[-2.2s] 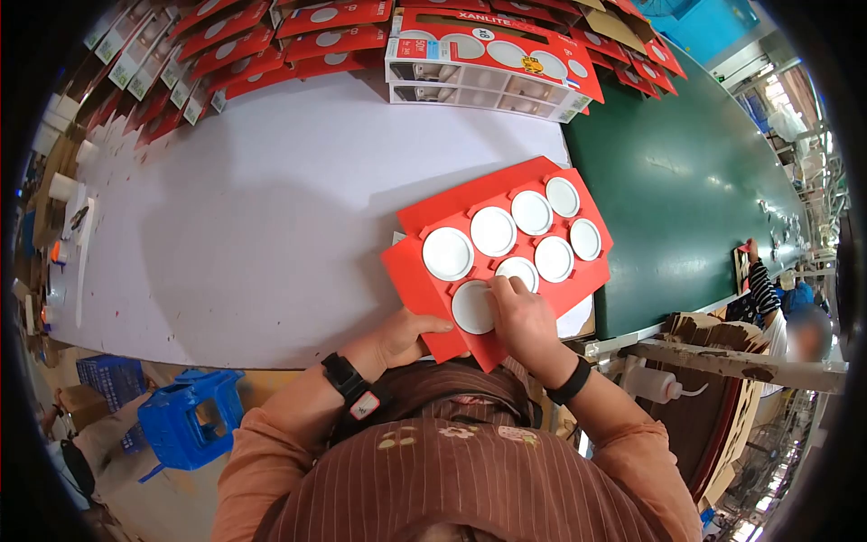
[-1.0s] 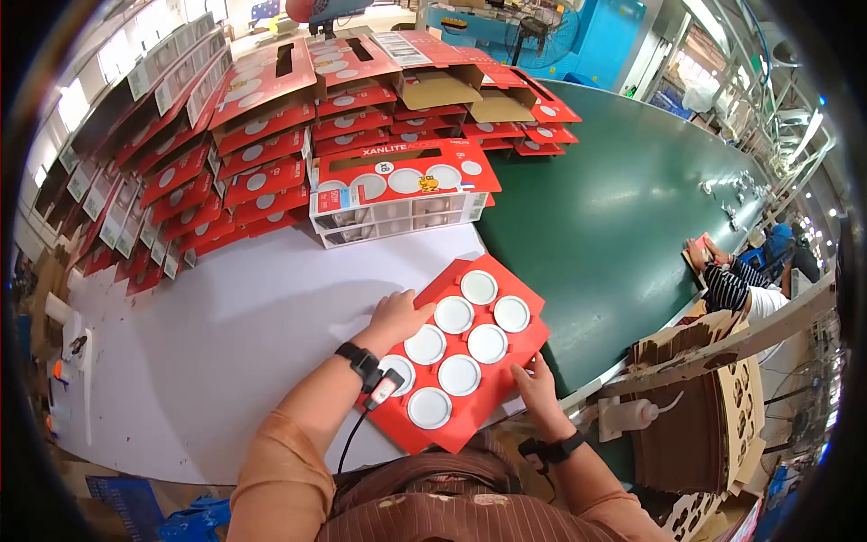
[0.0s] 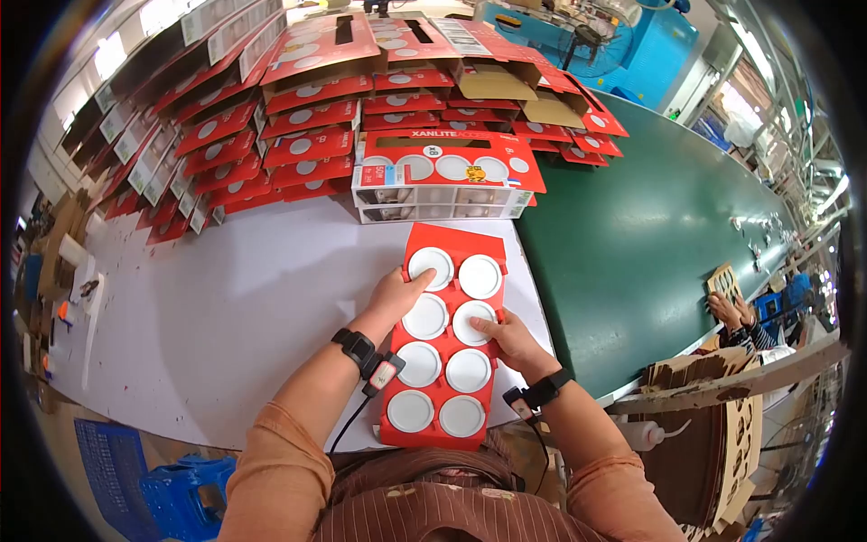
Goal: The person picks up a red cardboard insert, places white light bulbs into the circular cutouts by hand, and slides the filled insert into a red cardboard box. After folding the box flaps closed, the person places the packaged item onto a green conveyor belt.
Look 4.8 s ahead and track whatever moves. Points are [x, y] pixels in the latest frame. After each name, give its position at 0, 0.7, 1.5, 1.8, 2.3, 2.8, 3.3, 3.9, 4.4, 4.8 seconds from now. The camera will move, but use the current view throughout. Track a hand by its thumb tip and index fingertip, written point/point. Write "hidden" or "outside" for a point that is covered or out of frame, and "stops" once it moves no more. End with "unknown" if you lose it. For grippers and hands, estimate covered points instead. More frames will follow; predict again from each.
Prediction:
red cardboard insert with eight white bulbs: [447, 339] [452, 338] [458, 334] [471, 333] [470, 335] [456, 333] [450, 338] [449, 341] [446, 341] [435, 342]
left hand: [433, 272]/[423, 274] [438, 279]/[429, 275] [438, 280]/[431, 271] [457, 284]/[449, 274] unknown
right hand: [476, 315]/[473, 304] [486, 275]/[491, 273] [517, 268]/[523, 244] [512, 280]/[509, 236] [502, 290]/[508, 231] [513, 280]/[543, 240] [479, 332]/[503, 306] [474, 336]/[486, 319] [478, 316]/[480, 317] [437, 414]/[421, 370]

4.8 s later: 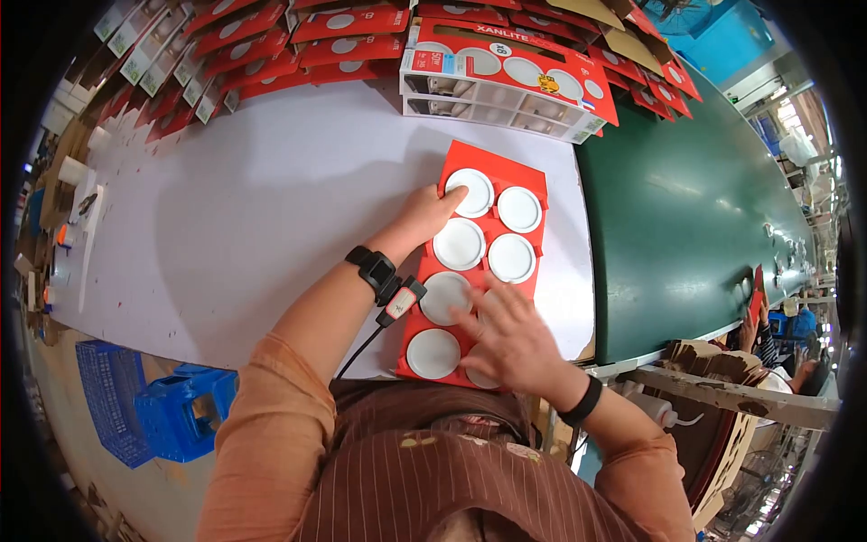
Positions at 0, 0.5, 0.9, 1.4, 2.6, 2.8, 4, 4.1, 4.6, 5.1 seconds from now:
red cardboard insert with eight white bulbs: [477, 264] [478, 265] [478, 264] [476, 262] [475, 272] [479, 275] [525, 311] [520, 311] [506, 308] [528, 315]
red Xanlite cardboard box: [509, 70] [509, 70] [509, 70] [508, 75] [662, 234] [650, 237] [620, 189] stops
left hand: [465, 187]/[453, 206] [467, 191]/[454, 202] [464, 191]/[450, 206] [457, 191]/[445, 205] [456, 191]/[447, 196] [461, 193]/[452, 200] [533, 225]/[521, 221] [531, 224]/[516, 207] [507, 209]/[494, 185] [554, 220]/[547, 206]
right hand: [471, 353]/[464, 300] [483, 266]/[487, 212] [480, 231]/[481, 193] [623, 129]/[616, 95] [659, 219]/[662, 213] [636, 202]/[639, 199] [561, 224]/[560, 205] [555, 218]/[553, 206] [578, 268]/[590, 244] [596, 278]/[591, 277]

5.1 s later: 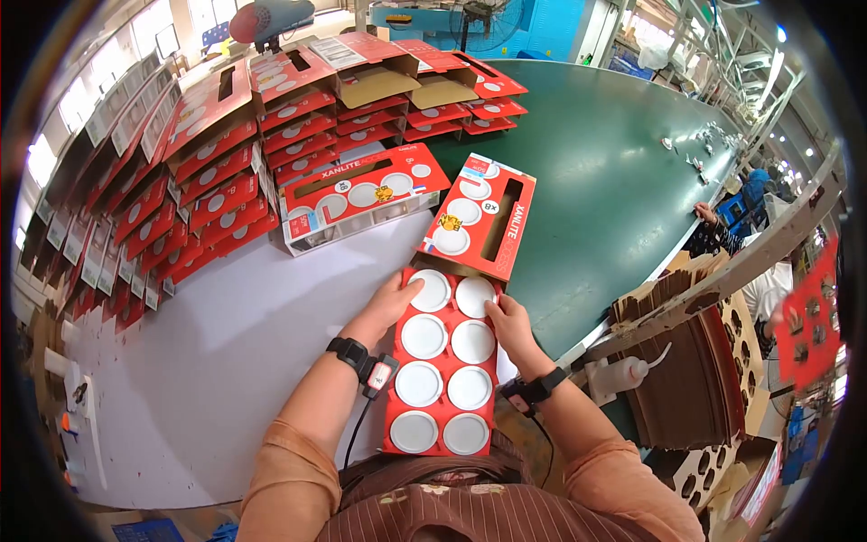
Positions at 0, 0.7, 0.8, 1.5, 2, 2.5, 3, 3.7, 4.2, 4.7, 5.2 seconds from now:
red cardboard insert with eight white bulbs: [446, 362] [466, 353] [465, 351] [469, 351] [464, 351] [459, 367] [454, 390] [451, 407] [451, 402] [453, 401] [412, 380]
red Xanlite cardboard box: [480, 217] [480, 217] [480, 217] [501, 214] [490, 221] [480, 239] [476, 270] [468, 289] stops
left hand: [421, 279]/[418, 271] [447, 267]/[421, 249] [448, 266]/[420, 246] [447, 252]/[440, 274] [434, 271]/[429, 280] [421, 296]/[418, 305] [413, 337]/[403, 350] [428, 369]/[408, 368] [415, 413]/[401, 412] [420, 398]/[410, 405] [361, 363]/[352, 368]
right hand: [487, 302]/[487, 303] [518, 305]/[546, 283] [519, 304]/[547, 280] [532, 279]/[529, 287] [529, 291]/[525, 302] [526, 308]/[523, 322] [522, 349]/[522, 358] [496, 367]/[513, 369] [485, 393]/[496, 388] [478, 409]/[486, 397] [506, 320]/[507, 320]

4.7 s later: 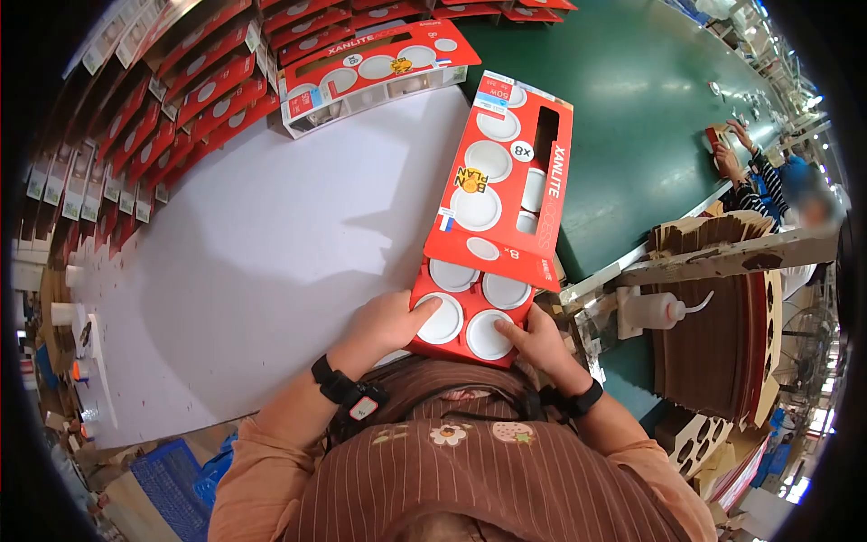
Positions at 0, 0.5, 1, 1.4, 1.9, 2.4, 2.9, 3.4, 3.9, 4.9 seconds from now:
red cardboard insert with eight white bulbs: [471, 309] [426, 280] [423, 273] [371, 290] [351, 294] [339, 308] [330, 319] [326, 328] [313, 335] [338, 317]
red Xanlite cardboard box: [504, 179] [504, 179] [491, 158] [467, 186] [466, 202] [444, 220] [431, 235] [414, 241] [403, 253] [437, 230]
left hand: [435, 304]/[423, 310] [369, 258]/[358, 263] [364, 303]/[373, 302] [331, 300]/[329, 290] [315, 294]/[311, 281] [319, 284]/[319, 264] [319, 283]/[319, 269] [313, 298]/[311, 281] [301, 302]/[300, 282] [302, 267]/[300, 270]
right hand: [499, 322]/[508, 308] [550, 221]/[549, 221] [533, 173]/[539, 171] [520, 205]/[527, 200] [561, 134]/[565, 138] [546, 156]/[546, 167] [530, 168]/[527, 172] [505, 229]/[502, 211] [498, 237]/[493, 227] [495, 172]/[493, 175]

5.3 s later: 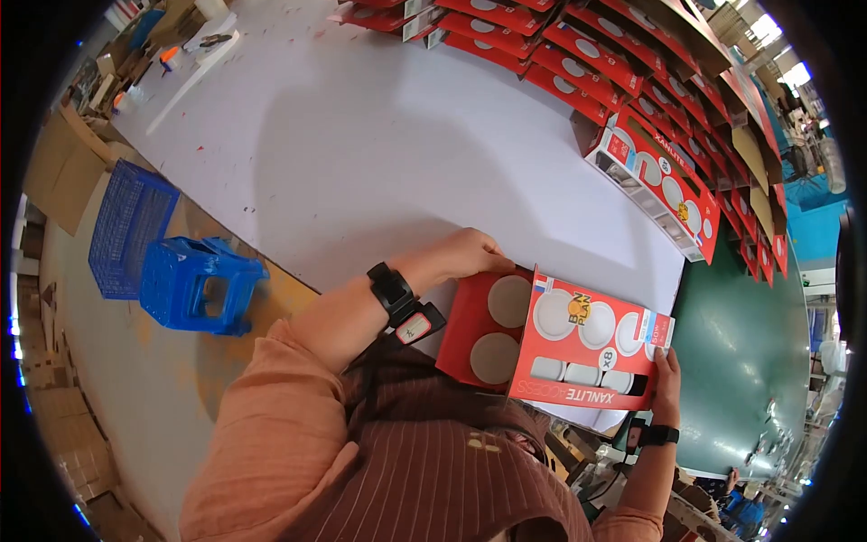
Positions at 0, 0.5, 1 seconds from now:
left hand: [511, 266]/[502, 269] [522, 278]/[497, 253] [501, 310]/[498, 248]

